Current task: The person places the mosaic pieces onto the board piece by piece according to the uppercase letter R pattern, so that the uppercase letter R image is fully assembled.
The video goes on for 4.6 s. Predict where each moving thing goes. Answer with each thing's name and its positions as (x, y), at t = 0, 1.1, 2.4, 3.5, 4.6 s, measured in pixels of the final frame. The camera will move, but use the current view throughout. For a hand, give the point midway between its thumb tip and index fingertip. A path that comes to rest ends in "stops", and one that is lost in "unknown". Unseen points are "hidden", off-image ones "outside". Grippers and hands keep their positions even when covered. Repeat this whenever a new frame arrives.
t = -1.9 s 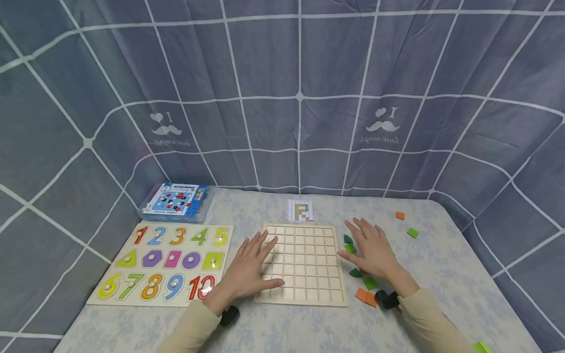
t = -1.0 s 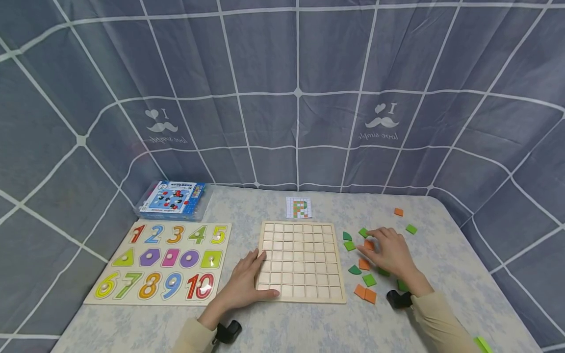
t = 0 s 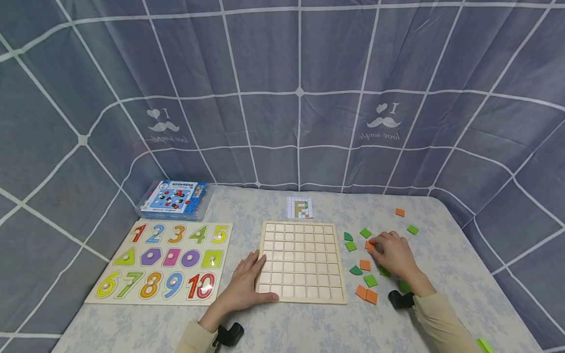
orange square tile: (370, 246) (370, 246) (298, 234) (289, 236) (290, 236)
right hand: (367, 248) (366, 248) (294, 237) (286, 235) (315, 221)

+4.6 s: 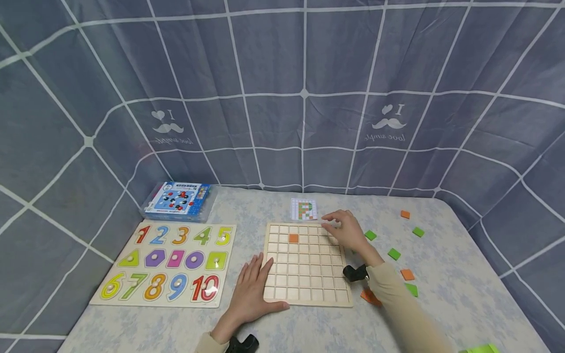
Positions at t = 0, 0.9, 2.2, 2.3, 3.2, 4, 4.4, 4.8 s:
green square tile: (371, 235) (371, 235) (370, 234) (370, 234) (371, 232) (334, 232) (307, 236) (295, 246)
right hand: (320, 223) (368, 220) (366, 234) (366, 235) (365, 235) (330, 235) (304, 241) (292, 245)

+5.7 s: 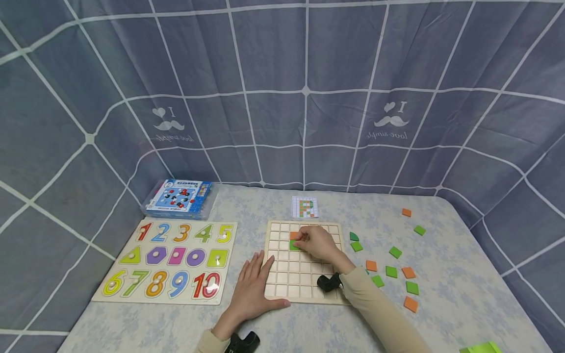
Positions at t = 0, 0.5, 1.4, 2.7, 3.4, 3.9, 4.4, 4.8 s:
right hand: (292, 245) (293, 247) (310, 243) (366, 253) (365, 261) stops

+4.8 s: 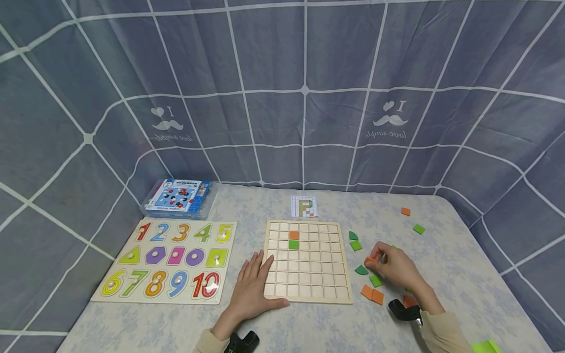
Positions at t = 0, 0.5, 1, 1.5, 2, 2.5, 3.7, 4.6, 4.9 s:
orange square tile: (371, 261) (337, 250) (304, 253) (294, 253) stops
right hand: (366, 263) (334, 254) (300, 254) (291, 253) (291, 254) (290, 255) (331, 240) (382, 239) (386, 244)

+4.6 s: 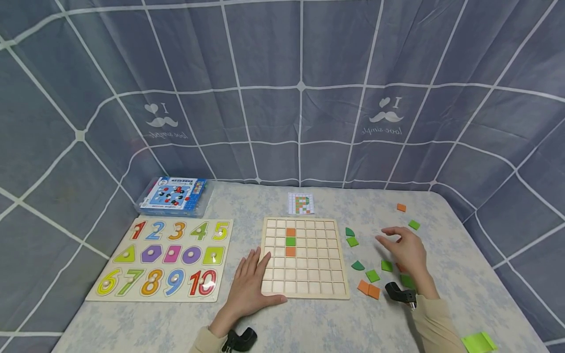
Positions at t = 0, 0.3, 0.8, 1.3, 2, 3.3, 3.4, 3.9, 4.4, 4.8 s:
green square tile: (390, 247) (390, 247) (391, 246) (390, 245) (389, 245) (292, 260) stops
right hand: (378, 235) (382, 240) (387, 248) (388, 250) (385, 251) (289, 262) stops

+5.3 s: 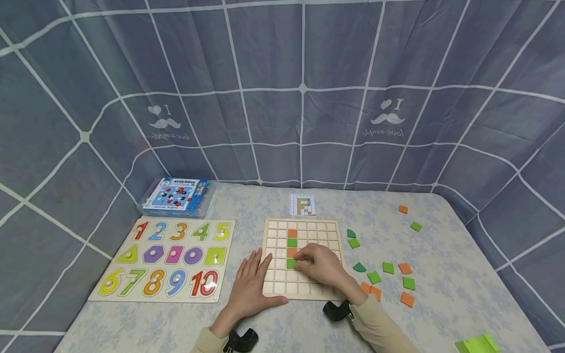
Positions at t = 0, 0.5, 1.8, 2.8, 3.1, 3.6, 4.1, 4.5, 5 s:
orange square tile: (404, 269) (404, 269) (404, 269) (405, 267) (405, 267) (405, 265) (401, 259) (355, 243) (307, 260)
right hand: (291, 263) (318, 248) (398, 250) (404, 265) (403, 268) (402, 266) (396, 260) (351, 249) (303, 263)

